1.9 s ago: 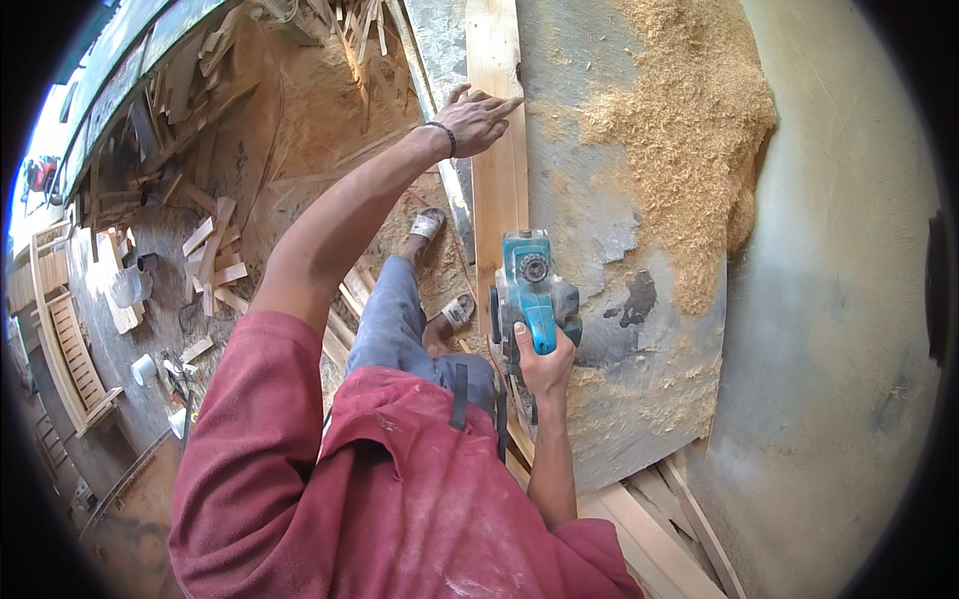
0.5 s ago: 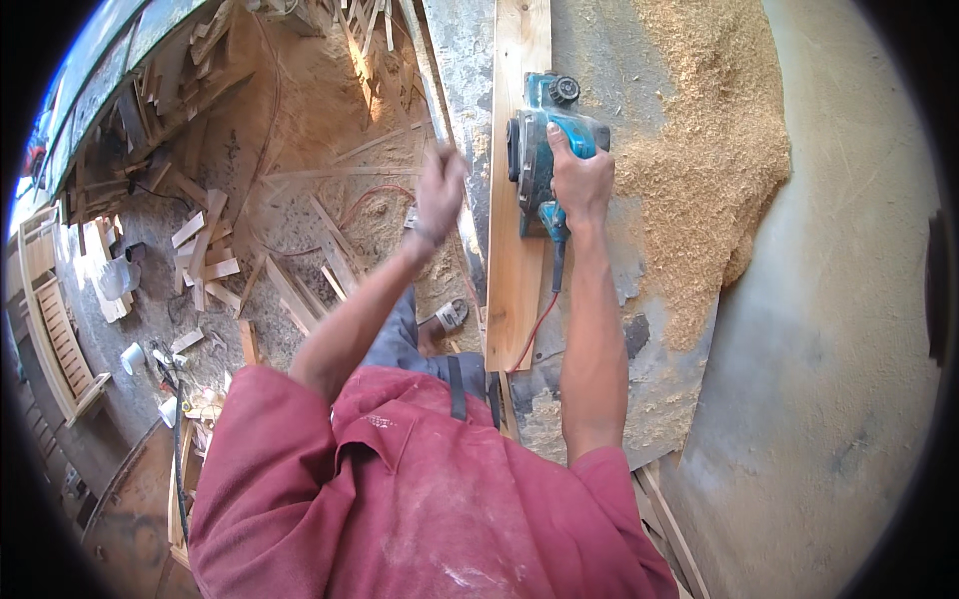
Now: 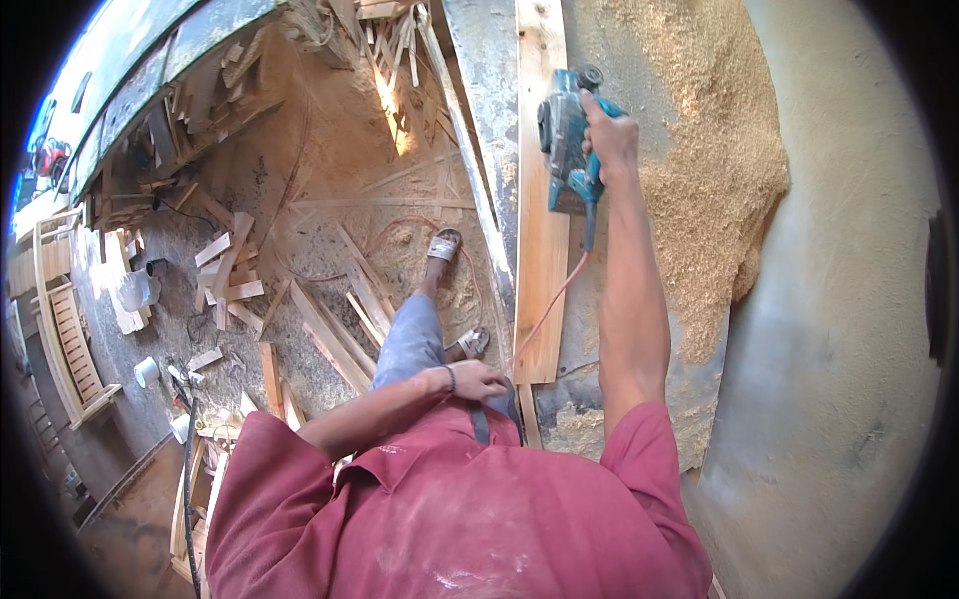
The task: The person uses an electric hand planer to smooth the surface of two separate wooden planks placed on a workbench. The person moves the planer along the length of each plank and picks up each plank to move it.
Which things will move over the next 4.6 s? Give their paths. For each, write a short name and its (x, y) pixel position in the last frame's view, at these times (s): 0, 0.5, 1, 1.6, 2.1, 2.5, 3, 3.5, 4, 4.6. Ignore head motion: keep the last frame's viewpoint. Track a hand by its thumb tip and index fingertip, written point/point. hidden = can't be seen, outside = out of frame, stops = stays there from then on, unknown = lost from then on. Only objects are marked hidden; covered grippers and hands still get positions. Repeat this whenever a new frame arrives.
teal electric hand planer: (575, 139) (567, 333) (570, 423) (541, 418) (530, 397) (532, 383) (536, 333) (542, 258) (545, 183) (546, 104)
red power cord: (551, 304) (428, 432) (445, 467) (427, 439) (430, 434) (437, 424) (437, 393) (441, 362) (457, 323) (457, 248)
left hand: (503, 390)/(504, 385) (396, 362)/(394, 358) (367, 397)/(364, 393) (330, 348)/(329, 334) (328, 391)/(325, 386) (339, 392)/(337, 388) (349, 380)/(348, 377) (354, 359)/(353, 355) (358, 343)/(356, 341) (361, 202)/(358, 202)
right hand: (584, 101)/(589, 125) (603, 309)/(596, 325) (591, 421)/(580, 425) (532, 433)/(538, 434) (514, 413)/(524, 417) (516, 395)/(527, 399) (521, 344)/(533, 348) (528, 265)/(538, 273) (532, 182)/(541, 201) (531, 96)/(542, 117)

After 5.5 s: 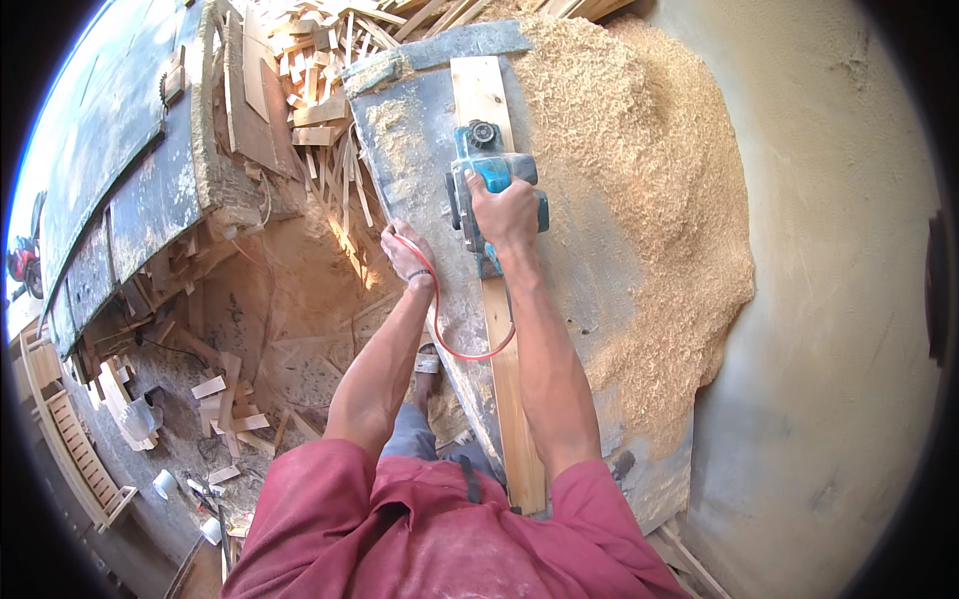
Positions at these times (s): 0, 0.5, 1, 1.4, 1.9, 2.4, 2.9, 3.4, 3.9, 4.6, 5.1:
teal electric hand planer: (491, 180) (479, 115) (475, 85) (471, 66) (467, 64) (533, 321) (558, 448) (533, 415) (528, 338) (501, 201) (484, 121)
red power cord: (454, 353) (460, 331) (475, 315) (480, 294) (496, 281) (473, 375) (470, 448) (444, 437) (446, 407) (452, 362) (453, 322)
left hand: (398, 221)/(393, 227) (402, 228)/(395, 234) (406, 231)/(396, 237) (407, 232)/(397, 237) (412, 227)/(399, 234) (403, 248)/(406, 248) (384, 462)/(384, 461) (354, 441)/(364, 446) (369, 424)/(376, 427) (376, 425)/(375, 426) (380, 419)/(378, 416)
right hand: (471, 178)/(489, 195) (460, 109)/(481, 132) (455, 70)/(476, 94) (450, 38)/(464, 62) (460, 31)/(474, 58) (582, 293)/(570, 306) (567, 443)/(563, 450) (525, 425)/(532, 425) (521, 338)/(527, 347) (499, 173)/(510, 201) (476, 81)/(491, 109)

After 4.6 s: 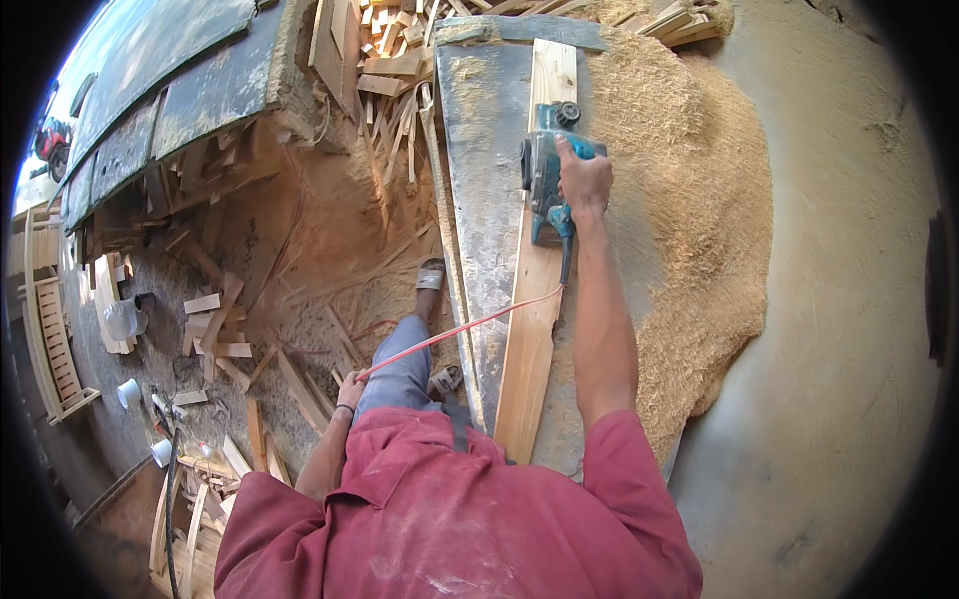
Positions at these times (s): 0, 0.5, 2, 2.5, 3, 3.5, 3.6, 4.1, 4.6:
teal electric hand planer: (557, 165) (559, 94) (520, 376) (534, 312) (545, 202) (549, 122) (551, 107) (550, 62) (556, 35)
red power cord: (457, 329) (471, 283) (414, 390) (423, 377) (448, 346) (453, 315) (457, 303) (468, 272) (462, 241)
left hand: (364, 372)/(362, 375) (372, 363)/(370, 360) (335, 416)/(327, 419) (355, 429)/(350, 434) (358, 412)/(351, 419) (361, 398)/(353, 404) (362, 390)/(354, 394) (360, 379)/(357, 377) (353, 368)/(350, 366)
right hand: (562, 139)/(565, 168) (560, 58)/(567, 86) (508, 386)/(519, 393) (524, 310)/(532, 320) (533, 184)/(544, 206) (541, 92)/(547, 117) (541, 77)/(550, 101) (542, 24)/(555, 51) (552, 2)/(561, 30)

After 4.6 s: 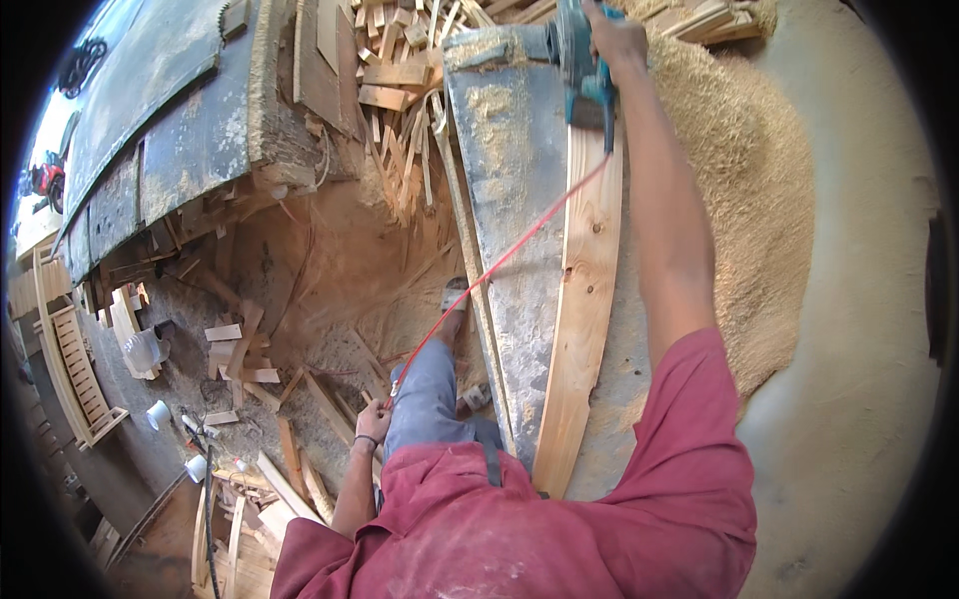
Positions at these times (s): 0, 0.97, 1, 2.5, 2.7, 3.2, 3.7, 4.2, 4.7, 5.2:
teal electric hand planer: (586, 52) (581, 555) (580, 558) (566, 554) (569, 561) (557, 562) (542, 562) (549, 554) (551, 540) (553, 522)
long pale wooden plank: (589, 262) (557, 317) (568, 329) (547, 365) (549, 349) (550, 346) (549, 349) (555, 358) (557, 365) (560, 373)
red power cord: (487, 274) (504, 564) stops
left hand: (387, 414)/(384, 410) (540, 460)/(520, 434) (546, 465)/(524, 438) (546, 482)/(541, 455) (551, 464)/(537, 441) (559, 425)/(540, 396) (559, 416)/(539, 380) (562, 414)/(546, 382) (558, 411)/(544, 372) (503, 399)/(539, 382)
right hand: (579, 9)/(591, 44) (613, 552)/(600, 552) (610, 554)/(597, 554) (595, 553)/(583, 550) (589, 561)/(579, 560) (555, 572)/(552, 572) (536, 578)/(540, 575) (539, 570)/(543, 567) (541, 554)/(546, 552) (542, 531)/(549, 526)

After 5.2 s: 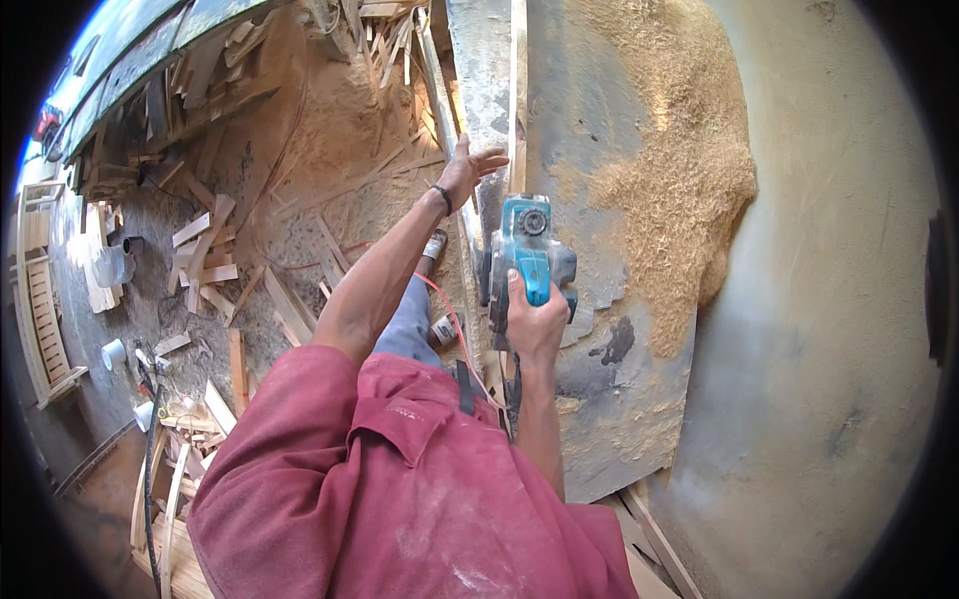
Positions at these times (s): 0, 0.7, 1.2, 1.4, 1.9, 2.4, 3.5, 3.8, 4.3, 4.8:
teal electric hand planer: (529, 265) (531, 140) (530, 68) (529, 38) outside outside outside outside outside (536, 20)
long pale wooden plank: (518, 120) (518, 120) (520, 168) (520, 143) (524, 83) (527, 53) (524, 42) (525, 51) (522, 74) (520, 110)
red power cord: (456, 322) (495, 281) (487, 161) (492, 91) outside outside outside outside (527, 14) (523, 67)
left hand: (465, 136)/(500, 150) (503, 331)/(498, 284) (514, 238)/(490, 203) (529, 198)/(499, 164) (537, 133)/(515, 112) (541, 111)/(519, 95) (539, 113)/(517, 96) (538, 111)/(517, 96) (539, 115)/(514, 101) (545, 167)/(516, 134)
right hand: (515, 273)/(524, 286) (523, 112)/(527, 139) (533, 30)/(540, 60) (534, 3)/(541, 30) outside outside outside outside outside outside/(549, 19)

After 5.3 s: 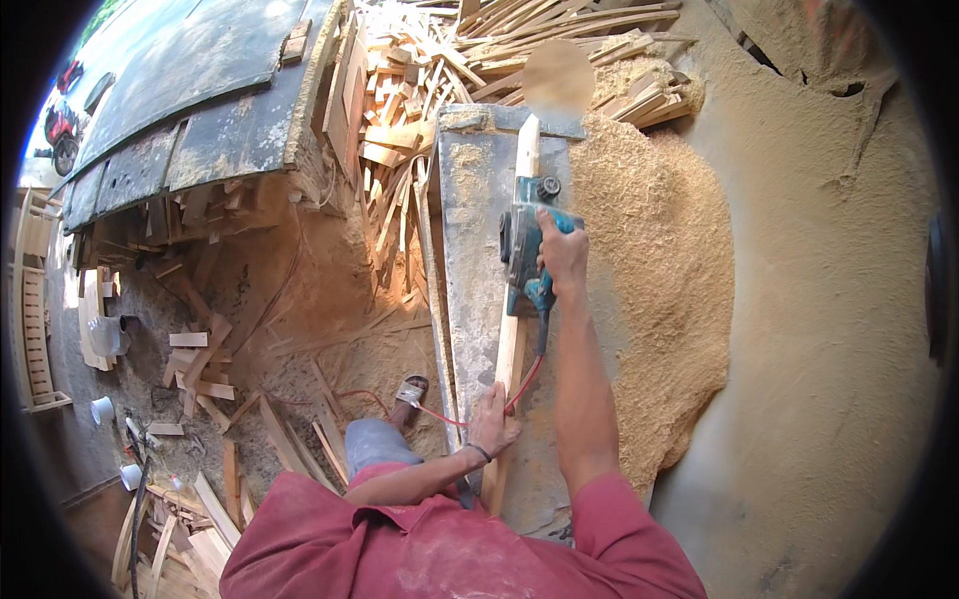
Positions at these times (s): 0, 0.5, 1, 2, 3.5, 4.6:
teal electric hand planer: (536, 243) (539, 175) (538, 140) (584, 329) outside (493, 571)
long pale wooden plank: (511, 337) (517, 298) (520, 282) (517, 295) (493, 406) (498, 392)
red power cord: (517, 394) (525, 363) (526, 346) (536, 440) (438, 571) (438, 571)
left hand: (517, 424)/(497, 384) (518, 428)/(498, 385) (518, 429)/(498, 387) (517, 435)/(500, 384) (509, 412)/(505, 371) (511, 408)/(517, 374)
right hand: (542, 212)/(544, 241) (546, 136)/(552, 164) (545, 95)/(549, 126) (639, 310)/(621, 322) outside (478, 591)/(484, 595)

